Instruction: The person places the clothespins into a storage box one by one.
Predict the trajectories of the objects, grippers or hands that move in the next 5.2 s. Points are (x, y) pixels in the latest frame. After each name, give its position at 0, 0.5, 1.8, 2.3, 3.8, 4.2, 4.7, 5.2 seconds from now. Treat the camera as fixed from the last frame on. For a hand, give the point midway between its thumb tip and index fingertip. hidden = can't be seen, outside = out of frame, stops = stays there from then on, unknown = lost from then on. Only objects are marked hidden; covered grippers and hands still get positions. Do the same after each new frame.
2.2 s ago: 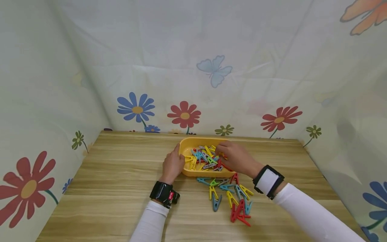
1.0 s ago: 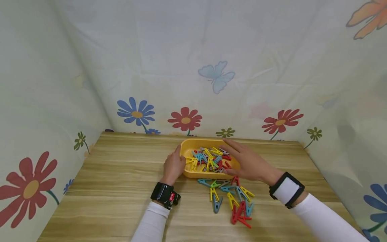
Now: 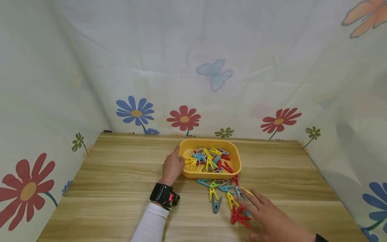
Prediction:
red clothespin: (241, 210) (241, 210) (239, 212) (238, 211) hidden (222, 161) (213, 152) hidden
right hand: (241, 214) (237, 221) (235, 218) (235, 218) (231, 186) (223, 162) (218, 155) (221, 166)

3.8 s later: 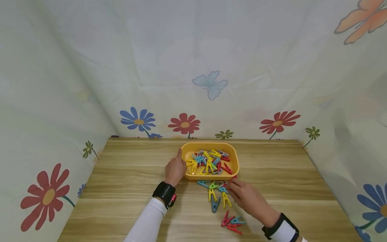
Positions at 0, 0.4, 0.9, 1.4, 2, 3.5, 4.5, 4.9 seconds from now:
red clothespin: hidden (219, 165) (212, 156) hidden hidden hidden hidden hidden
red clothespin: (233, 229) (233, 229) (233, 229) (233, 229) (233, 229) (234, 229) (231, 217) (229, 193)
right hand: (228, 189) (221, 166) (217, 158) (218, 170) (225, 205) (232, 226) (232, 215) (231, 195)

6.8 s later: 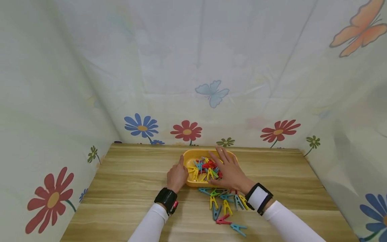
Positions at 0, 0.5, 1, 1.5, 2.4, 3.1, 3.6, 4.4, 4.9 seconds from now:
light blue clothespin: (238, 229) (238, 229) (238, 229) (238, 229) (237, 231) (236, 234) (237, 210) (216, 165) (207, 161)

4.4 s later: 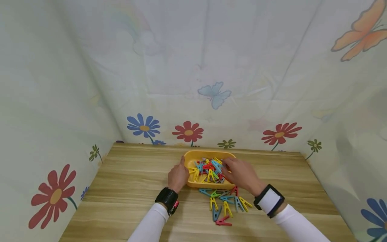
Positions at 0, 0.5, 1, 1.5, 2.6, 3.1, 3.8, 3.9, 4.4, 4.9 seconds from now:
light blue clothespin: (216, 165) (208, 161) (204, 158) hidden hidden hidden hidden hidden hidden hidden
red clothespin: (223, 222) (223, 222) (223, 222) (223, 222) (223, 222) (223, 222) (224, 226) (224, 226) (227, 226) (229, 213)
right hand: (225, 167) (216, 162) (211, 159) (212, 161) (227, 197) (230, 215) (230, 225) (230, 226) (234, 228) (236, 213)

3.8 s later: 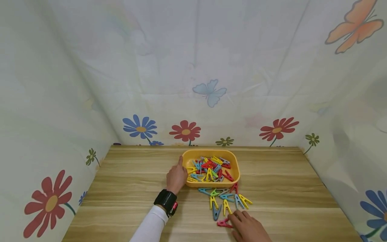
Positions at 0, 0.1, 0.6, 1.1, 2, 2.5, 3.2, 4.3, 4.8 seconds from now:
red clothespin: (224, 224) (224, 224) (227, 225) (228, 211) (214, 163) stops
yellow clothespin: (227, 207) (227, 207) (227, 207) (227, 207) (227, 207) (227, 207) (227, 207) (229, 212) (231, 229)
right hand: (230, 223) (230, 224) (233, 226) (235, 211) (221, 163) (215, 160) (219, 175) (226, 222) (231, 227)

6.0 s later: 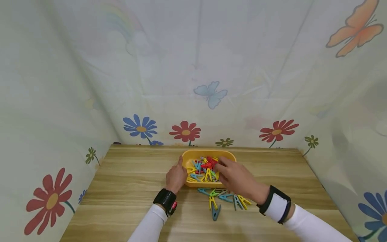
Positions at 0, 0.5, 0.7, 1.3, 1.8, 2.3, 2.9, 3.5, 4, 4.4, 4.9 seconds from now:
yellow clothespin: (215, 187) (207, 164) (206, 162) (192, 162) stops
gray-blue clothespin: (215, 212) (215, 212) (215, 212) (215, 212) (215, 212) (215, 212) (215, 213) (216, 214) (218, 220) (219, 222) (218, 212)
right hand: (218, 173) (209, 163) (208, 163) (208, 166) (209, 180) (206, 202) (213, 220) (216, 225) (219, 228) (220, 231) (222, 219)

